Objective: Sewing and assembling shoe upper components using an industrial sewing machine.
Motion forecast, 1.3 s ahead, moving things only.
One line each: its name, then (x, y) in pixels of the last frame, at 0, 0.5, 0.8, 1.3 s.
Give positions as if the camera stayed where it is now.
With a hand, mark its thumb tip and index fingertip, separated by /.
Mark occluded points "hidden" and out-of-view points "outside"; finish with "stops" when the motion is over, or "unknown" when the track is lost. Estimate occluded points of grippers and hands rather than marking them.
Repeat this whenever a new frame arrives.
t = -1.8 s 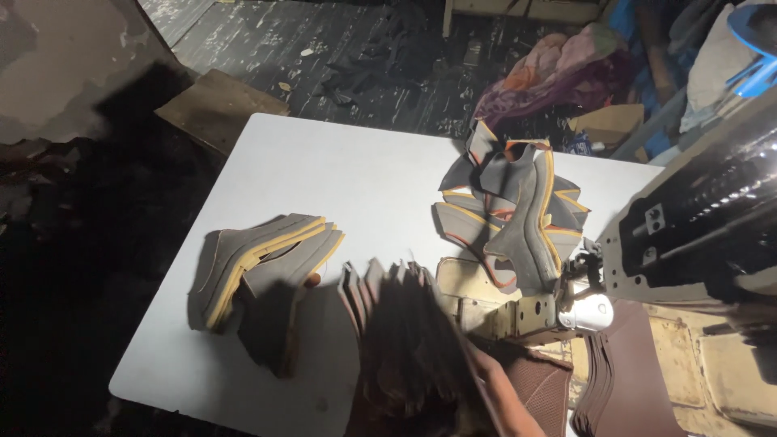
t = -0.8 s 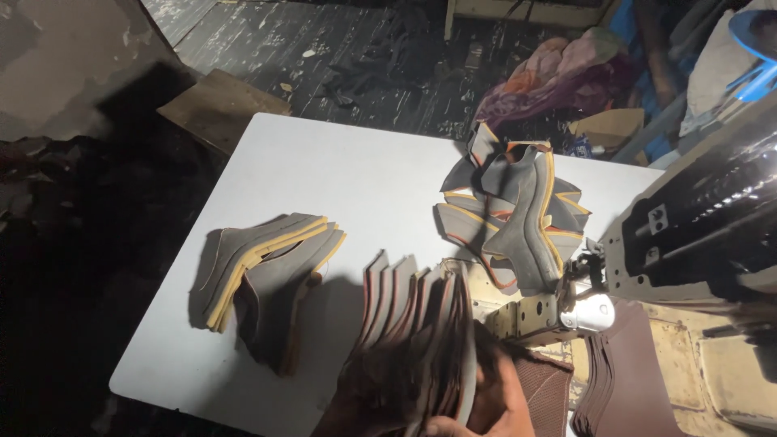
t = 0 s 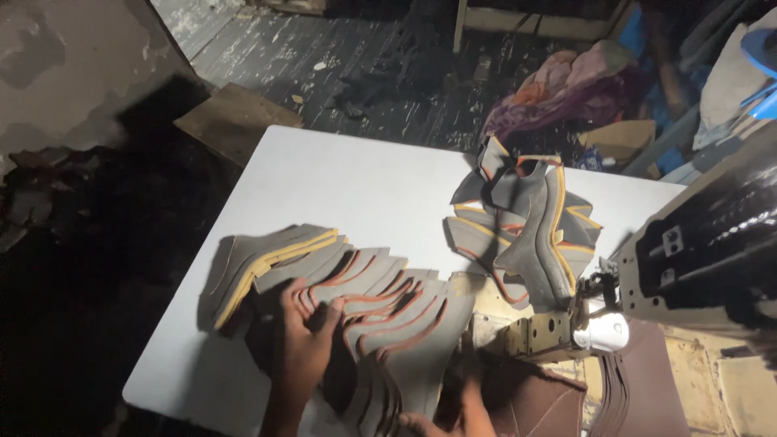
stack of grey yellow-edged shoe uppers: (255, 262) (255, 262) (255, 255) (228, 233)
left hand: (339, 303)/(328, 289) (342, 312)/(328, 285) (269, 288)/(245, 280) (237, 261)/(225, 247)
right hand: (408, 411)/(466, 332) (425, 369)/(459, 332) (437, 387)/(479, 332) (444, 408)/(470, 360)

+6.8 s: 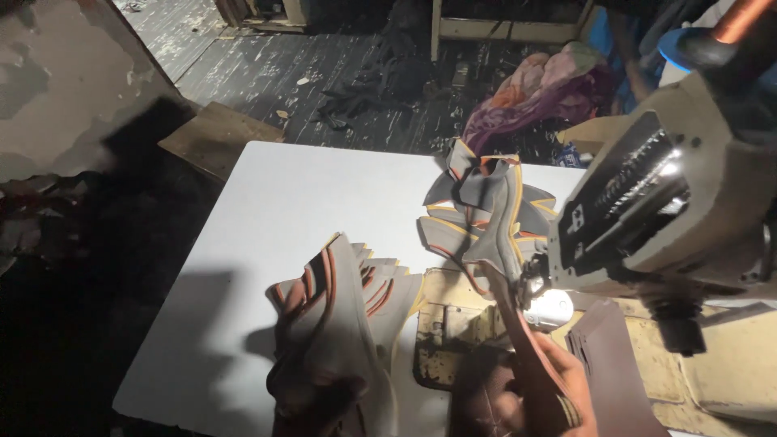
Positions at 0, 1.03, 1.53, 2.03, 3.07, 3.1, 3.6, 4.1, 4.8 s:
grey shoe upper piece: hidden hidden (374, 356) (462, 385) (501, 396) (501, 394) (493, 368) (495, 351) (495, 282)
brown lining piece: hidden hidden (552, 369) (521, 387) hidden hidden hidden hidden hidden
right hand: (503, 398)/(510, 327) (464, 419)/(471, 367) (566, 377)/(586, 367) (546, 402)/(535, 385) unknown

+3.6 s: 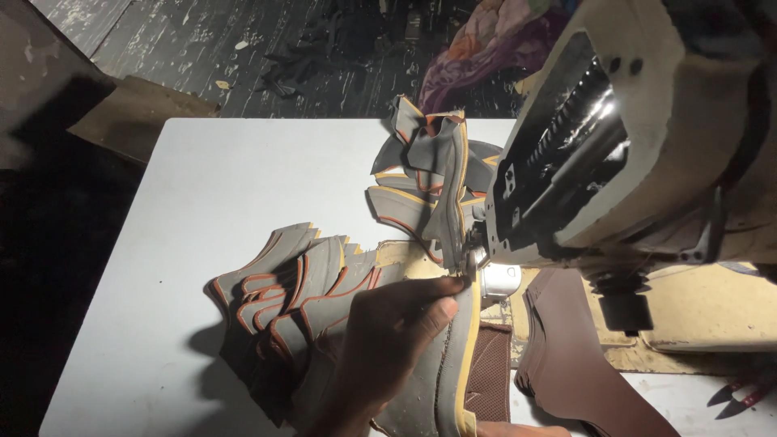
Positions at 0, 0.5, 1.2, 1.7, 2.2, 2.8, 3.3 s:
grey shoe upper piece: (439, 370) (445, 345) (440, 268) (444, 239) (435, 230) (424, 220) (424, 220)
grey shoe upper piece: hidden hidden hidden hidden hidden (384, 323) (401, 359)
brown lining piece: hidden hidden hidden hidden hidden (580, 355) (462, 369)
left hand: (450, 307)/(454, 286) (446, 281)/(451, 248) (428, 290)/(425, 259) (456, 310)/(450, 297) (431, 260)/(430, 260) (382, 343)/(367, 323) (400, 362)/(382, 361)

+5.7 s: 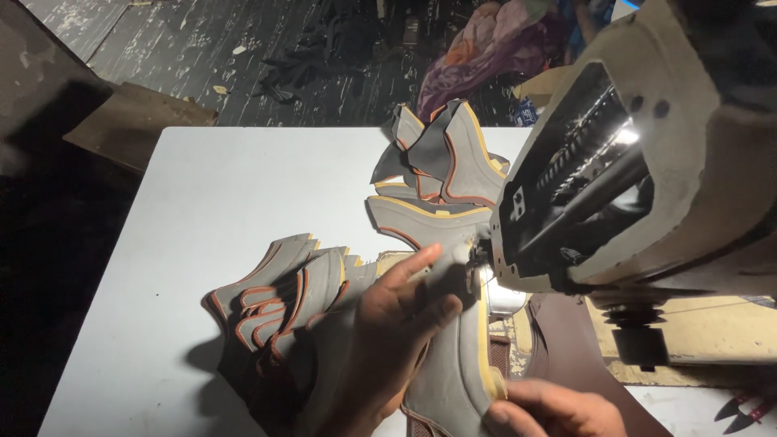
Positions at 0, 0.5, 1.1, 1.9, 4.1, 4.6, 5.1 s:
grey shoe upper piece: (449, 358) (453, 299) (438, 249) (426, 259) stops
grey shoe upper piece: hidden hidden hidden (418, 366) (444, 404) (445, 385) (451, 360)
brown lining piece: (568, 352) (568, 352) (568, 352) (573, 373) hidden hidden hidden
left hand: (453, 300)/(441, 250) (451, 330)/(450, 294) (458, 330)/(458, 310) (429, 382)/(405, 352) (443, 363)/(440, 327) (453, 328)/(462, 304) (446, 300)/(446, 263)
right hand: (500, 408)/(493, 385) (504, 346)/(498, 332) (485, 365)/(476, 358) (602, 392)/(632, 370) unknown

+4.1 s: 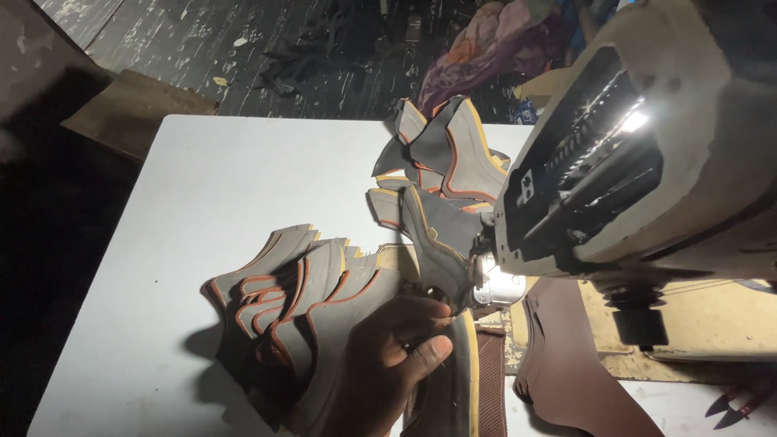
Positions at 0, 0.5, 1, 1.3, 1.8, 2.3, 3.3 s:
grey shoe upper piece: (447, 382) (448, 365) (453, 340) (449, 305) (454, 258) (447, 246) (449, 235)
brown lining piece: (571, 370) (571, 370) (571, 370) (571, 370) (571, 370) (571, 370) (591, 365)
left hand: (446, 343)/(443, 310) (456, 310)/(464, 288) (450, 282)/(449, 248) (452, 352)/(450, 320) (447, 301)/(439, 298) (466, 279)/(469, 262) (369, 335)/(356, 333)

